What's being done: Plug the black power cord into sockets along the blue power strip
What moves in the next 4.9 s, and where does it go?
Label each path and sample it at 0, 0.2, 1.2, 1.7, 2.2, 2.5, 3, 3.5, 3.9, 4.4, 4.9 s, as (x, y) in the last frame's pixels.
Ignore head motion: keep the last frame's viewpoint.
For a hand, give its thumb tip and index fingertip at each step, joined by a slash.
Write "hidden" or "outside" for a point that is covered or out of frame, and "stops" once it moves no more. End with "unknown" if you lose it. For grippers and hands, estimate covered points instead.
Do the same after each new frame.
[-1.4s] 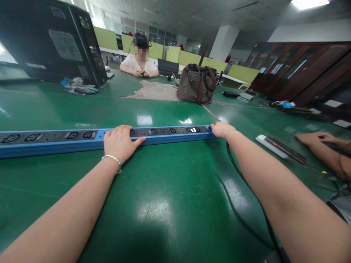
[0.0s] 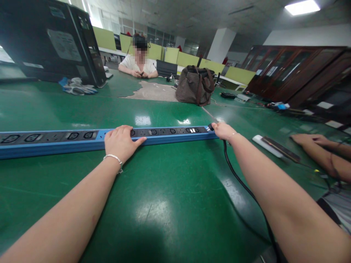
black power cord: (237, 178) (235, 179) (230, 168) (230, 168) (227, 168) (227, 164) (226, 165) (225, 166) (224, 166) (228, 169) (227, 174)
right hand: (213, 124)/(213, 130) (207, 123)/(209, 132) (204, 126)/(206, 129) (206, 128)/(206, 129) (202, 127)/(204, 130) (202, 126)/(206, 130) unknown

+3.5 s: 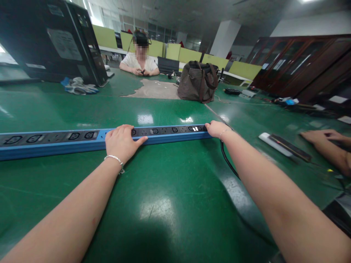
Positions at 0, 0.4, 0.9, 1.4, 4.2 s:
black power cord: (230, 165) (229, 166) (233, 168) (232, 174) (215, 168)

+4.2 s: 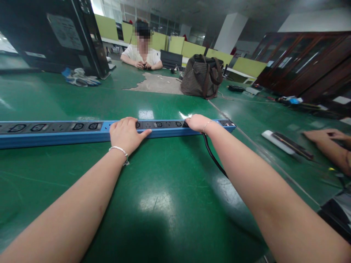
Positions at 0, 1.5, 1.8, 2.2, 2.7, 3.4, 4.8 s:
black power cord: (217, 164) (216, 171) (214, 175) (210, 186) (183, 185) (180, 187) (178, 187)
right hand: (186, 123)/(188, 126) (193, 119)/(193, 120) unknown

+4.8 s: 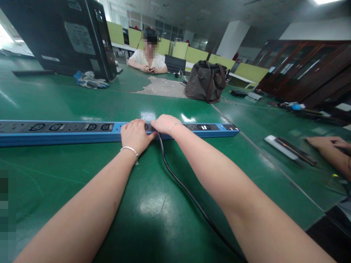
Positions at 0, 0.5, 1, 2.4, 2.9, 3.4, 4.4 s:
black power cord: (184, 188) (184, 190) (180, 188) (173, 183) (173, 180) (171, 181) (169, 182)
left hand: (155, 132)/(146, 123) (160, 132)/(161, 122) (159, 129)/(160, 121) (149, 133)/(155, 118) (160, 126)/(163, 137) unknown
right hand: (151, 122)/(157, 128) (188, 132)/(186, 129) stops

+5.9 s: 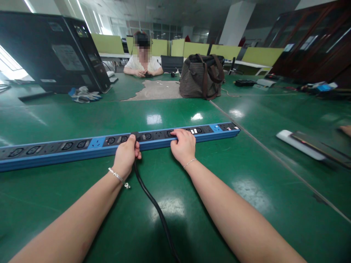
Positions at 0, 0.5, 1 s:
black power cord: (152, 199) (117, 195) (79, 212)
left hand: (135, 136)/(139, 147) (82, 103)/(85, 112) (84, 136)/(81, 143)

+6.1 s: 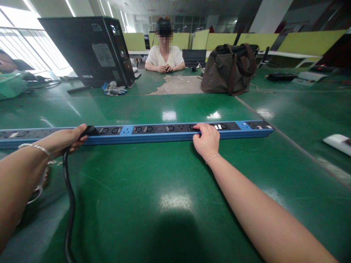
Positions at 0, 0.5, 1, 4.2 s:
black power cord: (71, 194) (72, 196) (73, 196) (106, 194)
left hand: (88, 127)/(84, 139) (87, 126)/(82, 140) (87, 126)/(85, 139) (125, 126)/(122, 139)

